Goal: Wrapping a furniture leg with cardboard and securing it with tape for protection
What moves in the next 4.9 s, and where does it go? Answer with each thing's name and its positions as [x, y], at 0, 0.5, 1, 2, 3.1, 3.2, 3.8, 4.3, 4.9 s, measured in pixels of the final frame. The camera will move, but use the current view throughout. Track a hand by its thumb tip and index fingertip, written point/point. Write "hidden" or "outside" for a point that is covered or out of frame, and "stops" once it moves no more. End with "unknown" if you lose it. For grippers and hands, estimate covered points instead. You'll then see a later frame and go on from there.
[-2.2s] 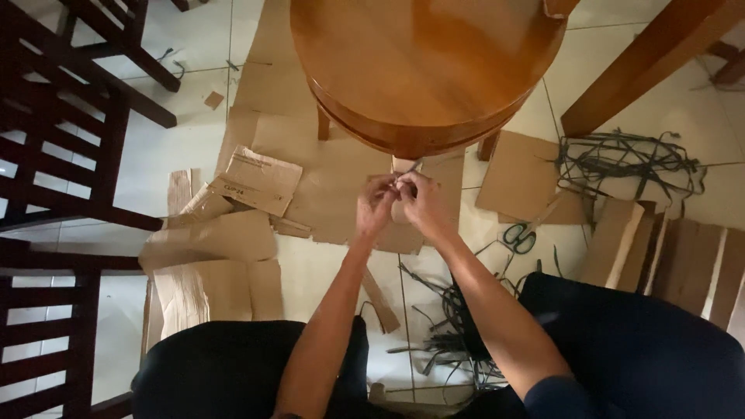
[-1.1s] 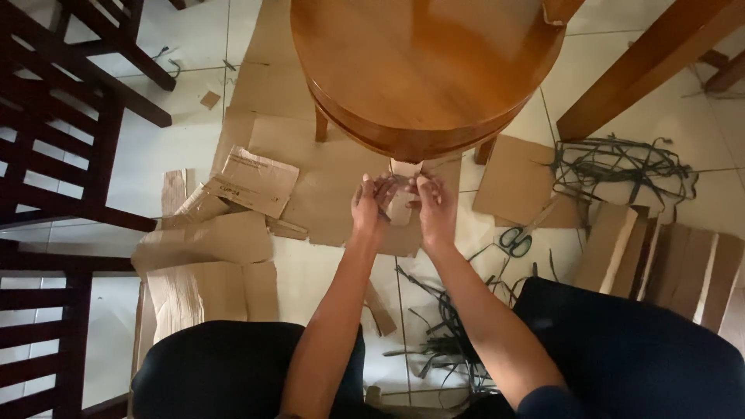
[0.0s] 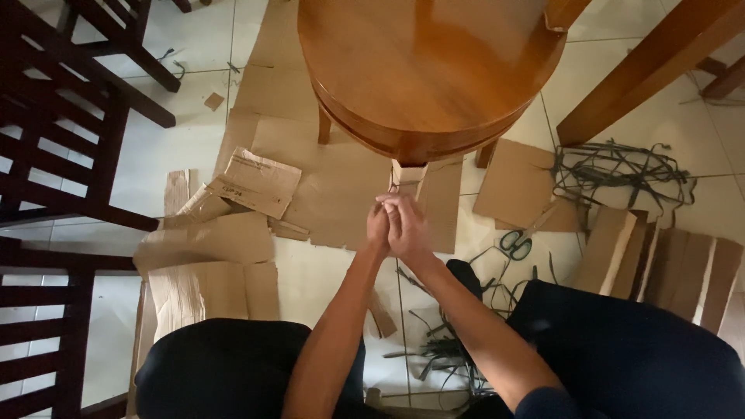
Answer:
left hand: [381, 189]/[389, 196] [369, 169]/[364, 178] [366, 172]/[361, 181] [394, 185]/[393, 187] [405, 189]/[400, 189] [403, 188]/[399, 191] [400, 185]/[398, 190] stops
right hand: [385, 206]/[381, 206] [420, 191]/[415, 194] [427, 182]/[422, 188] [417, 194]/[402, 195] [409, 184]/[407, 187] [409, 186]/[409, 189] [403, 184]/[408, 185] [406, 185]/[406, 181] [398, 190]/[398, 185]

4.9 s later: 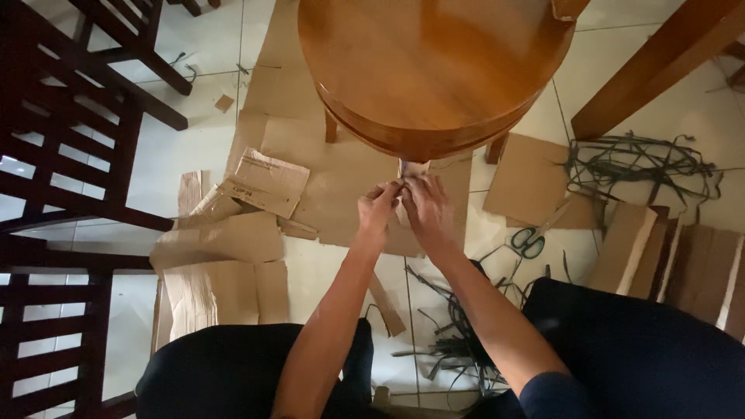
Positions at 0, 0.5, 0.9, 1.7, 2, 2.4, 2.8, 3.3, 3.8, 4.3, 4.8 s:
long dark plastic tie string: [427, 283] [427, 283] [427, 283] [427, 283] [427, 283] [427, 283] [427, 283] [432, 284] [436, 276] [409, 253] [437, 225]
left hand: [401, 182]/[398, 187] [403, 183]/[405, 181] [401, 184]/[402, 191] [393, 175]/[393, 178] [392, 175]/[393, 177] [387, 176]/[389, 173] [371, 213]/[368, 208] [364, 261]/[364, 258] [395, 266]/[393, 260] [413, 238]/[412, 245] [379, 223]/[377, 224]
right hand: [401, 188]/[401, 183] [408, 181]/[411, 185] [410, 179]/[413, 184] [422, 183]/[429, 188] [424, 179]/[424, 187] [446, 176]/[441, 179] [428, 269]/[429, 264] [432, 281]/[431, 276] [440, 270]/[435, 265] [417, 238]/[416, 238] [441, 227]/[445, 224]

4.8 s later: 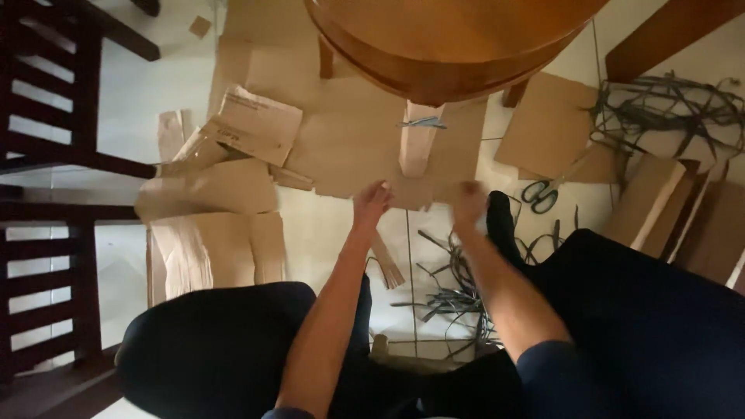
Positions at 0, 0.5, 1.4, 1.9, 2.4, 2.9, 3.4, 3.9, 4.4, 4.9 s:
long dark plastic tie string: [456, 196] [523, 167] hidden hidden hidden outside outside [333, 280] hidden [482, 182]
long folded cardboard sleeve: [701, 215] [701, 215] [701, 215] [701, 215] [691, 246] [729, 205] [467, 149] [347, 222] [377, 236] [422, 272]
left hand: [389, 184]/[386, 184] [403, 202]/[399, 202] [430, 193]/[428, 192] [470, 200]/[470, 198] [485, 195]/[479, 191] [510, 186]/[509, 173] [423, 135]/[397, 99] [374, 191]/[340, 157] [409, 234]/[375, 198] [444, 242]/[414, 218]
right hand: [455, 188]/[459, 184] [536, 162]/[532, 165] [628, 114]/[651, 129] [688, 241]/[686, 247] [672, 265]/[663, 276] [732, 261]/[738, 263] [566, 185]/[562, 176] [411, 172]/[430, 196] [384, 222]/[409, 166] [465, 183]/[487, 177]

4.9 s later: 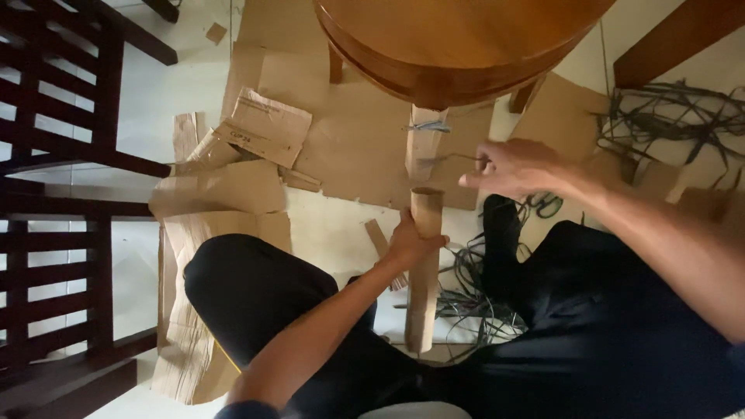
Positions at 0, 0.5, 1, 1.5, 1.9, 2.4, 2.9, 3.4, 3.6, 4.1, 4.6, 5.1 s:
long dark plastic tie string: [468, 158] [508, 140] [481, 113] [453, 165] [442, 158] [431, 154] [416, 147] [416, 145] [416, 147] [404, 146] [423, 157] [420, 166]
long folded cardboard sleeve: [424, 265] [426, 264] [402, 261] stops
left hand: [446, 236]/[416, 214] [438, 200]/[406, 182] [444, 147]/[412, 124] [437, 150]/[406, 136] [426, 165]/[411, 135] [409, 152]/[396, 131] [393, 124]/[403, 126] [395, 134]/[399, 140] [401, 140]/[401, 142] [399, 152]/[399, 158] [398, 163]/[399, 165] [417, 181]/[420, 194]
right hand: [465, 178]/[487, 172] [508, 142]/[523, 146] [483, 117]/[487, 120] [439, 148]/[437, 128] [405, 156]/[420, 137] [414, 152]/[419, 139] [409, 151]/[412, 136] [407, 147]/[432, 122] [408, 147]/[436, 137] [430, 154]/[426, 157] [444, 152]/[443, 153] [428, 159]/[423, 162]

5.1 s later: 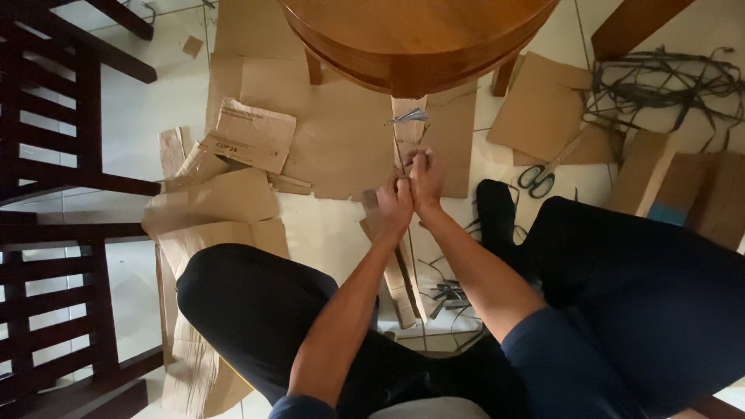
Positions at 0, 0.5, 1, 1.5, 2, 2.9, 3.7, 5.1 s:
long dark plastic tie string: [405, 163] [404, 159] [405, 152] [407, 142] [408, 137] [429, 136] [405, 154] [409, 139]
left hand: [403, 179]/[408, 191] [409, 182]/[410, 189] [395, 154]/[404, 163] [405, 141]/[414, 150] [416, 135]/[421, 143] [380, 144]/[389, 161] [407, 179]/[412, 176] [396, 146]/[402, 152]
right hand: [413, 155]/[408, 159] [394, 158]/[396, 161] [401, 152]/[402, 163] [407, 152]/[406, 158] [409, 152]/[410, 157] [438, 149]/[437, 147] [401, 153]/[399, 167] [431, 148]/[423, 160]

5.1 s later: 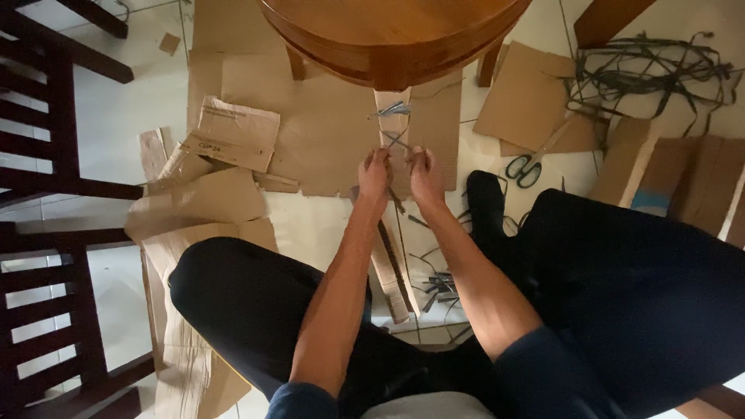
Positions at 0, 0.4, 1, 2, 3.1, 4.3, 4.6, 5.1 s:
left hand: [383, 148]/[390, 154] [387, 146]/[389, 160] [383, 145]/[386, 154] [381, 147]/[387, 161] [386, 152]/[386, 163] [388, 150]/[392, 156] [387, 154]/[388, 170] [377, 142]/[370, 162]
right hand: [418, 150]/[410, 162] [418, 150]/[413, 160] [417, 152]/[412, 163] [412, 162]/[407, 171] [399, 147]/[394, 153] [403, 140]/[404, 142] [441, 135]/[425, 141] [450, 103]/[439, 103]

